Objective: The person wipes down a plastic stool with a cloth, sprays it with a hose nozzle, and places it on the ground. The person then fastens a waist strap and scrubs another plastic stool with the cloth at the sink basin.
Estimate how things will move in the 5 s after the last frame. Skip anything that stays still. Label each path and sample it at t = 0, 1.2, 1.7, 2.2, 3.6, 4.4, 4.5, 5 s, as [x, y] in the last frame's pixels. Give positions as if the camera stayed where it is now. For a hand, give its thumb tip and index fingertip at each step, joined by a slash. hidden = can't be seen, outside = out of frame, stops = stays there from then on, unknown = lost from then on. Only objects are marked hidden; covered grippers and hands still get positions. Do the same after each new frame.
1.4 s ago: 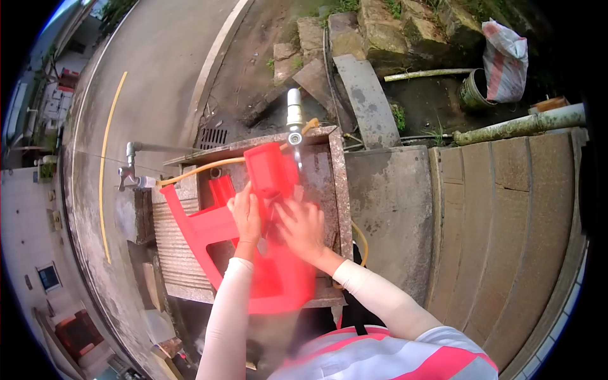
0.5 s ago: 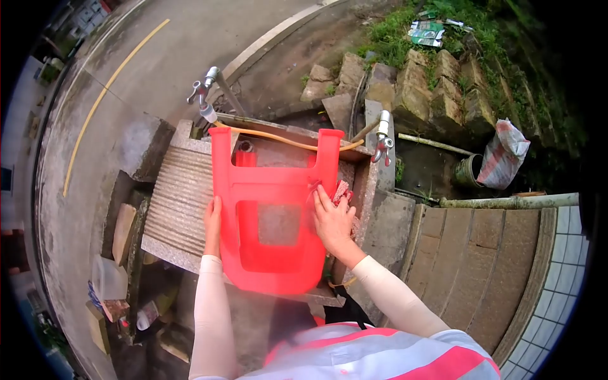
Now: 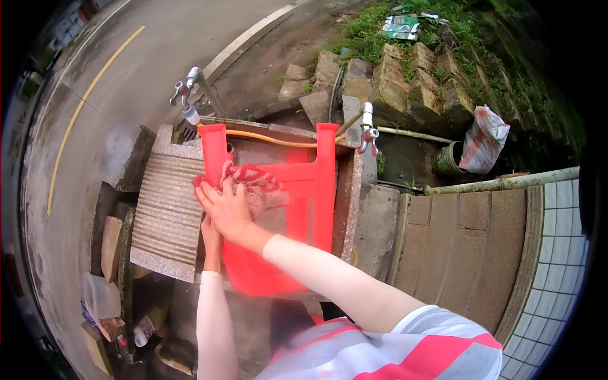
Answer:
red plastic stool: [270, 211] [262, 210] [271, 211] [277, 221] [265, 212] [276, 218] [275, 215] [271, 217]
red patterned cloth: [249, 185] [337, 221] [341, 245] [353, 253] [342, 249] [346, 255] [329, 251] [337, 149]
left hand: [215, 207]/[218, 203] [196, 190]/[209, 191] [203, 186]/[212, 191] [190, 190]/[210, 193] [256, 165]/[263, 172] [290, 265]/[285, 264] [295, 262]/[292, 260] [294, 257]/[291, 263]
right hand: [213, 205]/[205, 186] [341, 202]/[324, 206] [350, 226]/[334, 227] [360, 236]/[345, 232] [353, 234]/[337, 232] [346, 248]/[340, 236] [319, 269]/[323, 247] [328, 165]/[332, 152]

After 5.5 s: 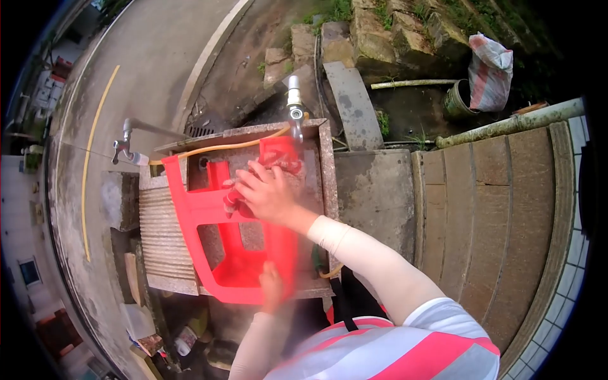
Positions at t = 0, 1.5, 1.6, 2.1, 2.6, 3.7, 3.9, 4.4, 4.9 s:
red plastic stool: [239, 223] [266, 214] [266, 215] [265, 215] [264, 219] [266, 218] [264, 219] [275, 214] [281, 218]
red patterned cloth: [271, 176] [318, 149] [316, 149] [328, 155] [341, 172] [352, 178] [340, 169] [346, 155] [334, 167]
left hand: [272, 262]/[274, 266] [275, 167]/[270, 158] [276, 168]/[271, 159] [278, 172]/[276, 157] [293, 178]/[286, 159] [292, 186]/[291, 167] [290, 185]/[291, 166] [294, 180]/[289, 167] [285, 179]/[284, 170]
right hand: [244, 197]/[240, 185] [308, 167]/[304, 151] [312, 168]/[308, 152] [299, 163]/[297, 150] [307, 167]/[306, 153] [319, 170]/[317, 163] [307, 174]/[306, 169] [322, 167]/[319, 155] [318, 182]/[316, 166]

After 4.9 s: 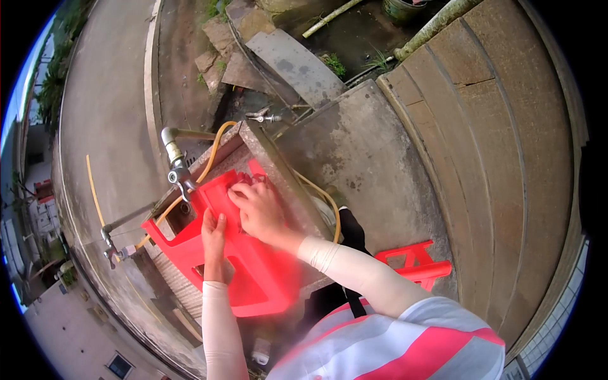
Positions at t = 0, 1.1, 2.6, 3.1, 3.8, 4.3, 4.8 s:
red plastic stool: [237, 249] [243, 248] [204, 278] [217, 261] [223, 246] [208, 264] [211, 274]
red patterned cloth: [252, 182] [272, 215] [285, 249] [283, 232] [297, 247] [295, 262] [140, 249]
left hand: [222, 214]/[218, 204] [218, 213]/[215, 203] [233, 239]/[220, 241] [239, 214]/[224, 211] [177, 262]/[193, 255] [177, 279]/[194, 276] [190, 281]/[210, 285]
right hand: [243, 208]/[232, 194] [266, 231]/[257, 220] [259, 238]/[249, 215] [257, 215]/[257, 200] [270, 228]/[277, 225] [271, 250]/[273, 244] [155, 267]/[135, 245]

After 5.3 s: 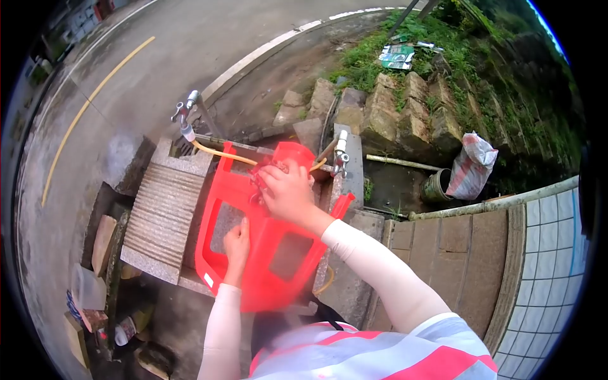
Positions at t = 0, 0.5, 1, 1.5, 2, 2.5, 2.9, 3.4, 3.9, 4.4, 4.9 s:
red plastic stool: [266, 231] [270, 227] [268, 222] [267, 221] [267, 215] [268, 220] [270, 218] [275, 221] [283, 224] [286, 225] [279, 224]
red patterned cloth: [266, 179] [311, 182] [312, 175] [309, 175] [307, 174] [280, 176] [286, 182] [290, 201] [316, 230] [337, 250] [339, 243]
left hand: [245, 219]/[247, 231] [246, 220]/[244, 232] [252, 213]/[248, 213] [278, 153]/[277, 154] [276, 152]/[278, 154] [271, 151]/[274, 152] [289, 155]/[271, 150] [286, 155]/[271, 151] [288, 166]/[268, 152] [284, 168]/[266, 141] [251, 162]/[242, 137]
right hand: [266, 192]/[262, 175] [309, 184]/[315, 170] [306, 171]/[306, 149] [305, 175]/[307, 148] [304, 176]/[307, 146] [292, 183]/[294, 159] [298, 188]/[303, 168] [299, 210]/[303, 189] [320, 226]/[324, 210] [345, 236]/[339, 229] [350, 227]/[330, 231]

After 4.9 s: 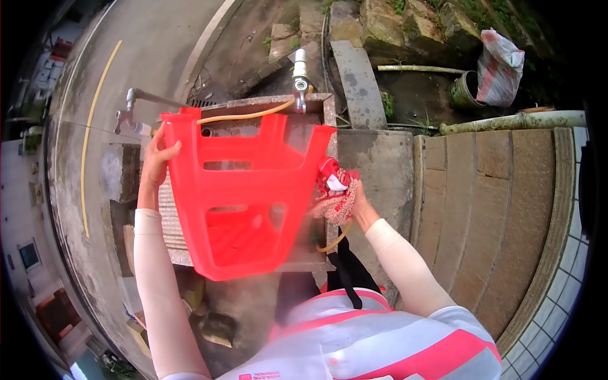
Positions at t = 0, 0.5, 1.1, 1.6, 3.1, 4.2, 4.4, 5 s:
red plastic stool: [242, 195] [235, 196] [230, 205] [232, 243] [251, 251] [266, 205] [272, 197] [262, 205]
red patterned cloth: [335, 192] [330, 210] [334, 221] [359, 265] [313, 247] [318, 186] [322, 209] [344, 224]
left hand: [180, 142]/[173, 116] [167, 123]/[177, 108] [160, 112]/[170, 109] [112, 204]/[108, 144] [232, 301]/[240, 295] [280, 288]/[267, 281] [285, 293]/[272, 286] [285, 291]/[273, 284]
right hand: [345, 170]/[322, 178] [337, 187]/[319, 193] [340, 194]/[321, 201] [351, 250]/[329, 250] [312, 244]/[299, 241] [331, 197]/[320, 190] [325, 231]/[318, 226] [332, 237]/[327, 233]

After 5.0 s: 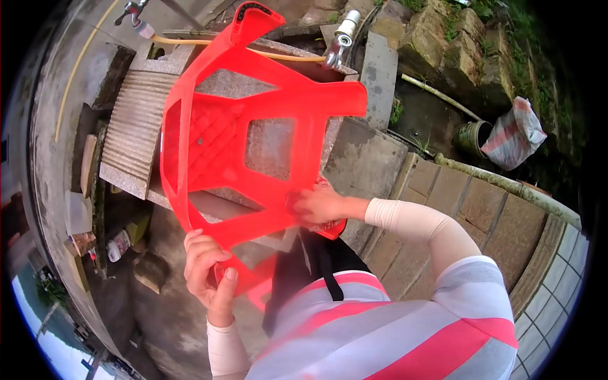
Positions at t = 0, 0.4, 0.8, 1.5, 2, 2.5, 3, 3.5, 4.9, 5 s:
red plastic stool: [247, 152] [245, 128] [243, 149] [258, 152] [278, 113] [263, 87] [279, 84] [262, 84] [240, 121] [241, 115]
red patterned cloth: [318, 209] [248, 175] [256, 197] [215, 223] [205, 157] [203, 83] [236, 63] [219, 81] [330, 106] [340, 109]
left hand: [239, 270]/[227, 256] [235, 265]/[220, 255] [229, 262]/[221, 246] [190, 257]/[177, 213] [223, 246]/[176, 180] [240, 247]/[237, 193] [241, 251]/[233, 214] [190, 147]/[171, 109] [190, 149]/[186, 109] [194, 144]/[191, 102]
right hand: [301, 218]/[297, 211] [238, 182]/[236, 182] [254, 199]/[252, 198] [213, 215]/[208, 208] [200, 186]/[189, 183] [217, 64]/[205, 56] [259, 35]/[245, 28] [230, 79]/[221, 78] [317, 108]/[317, 103] [318, 112]/[318, 107]

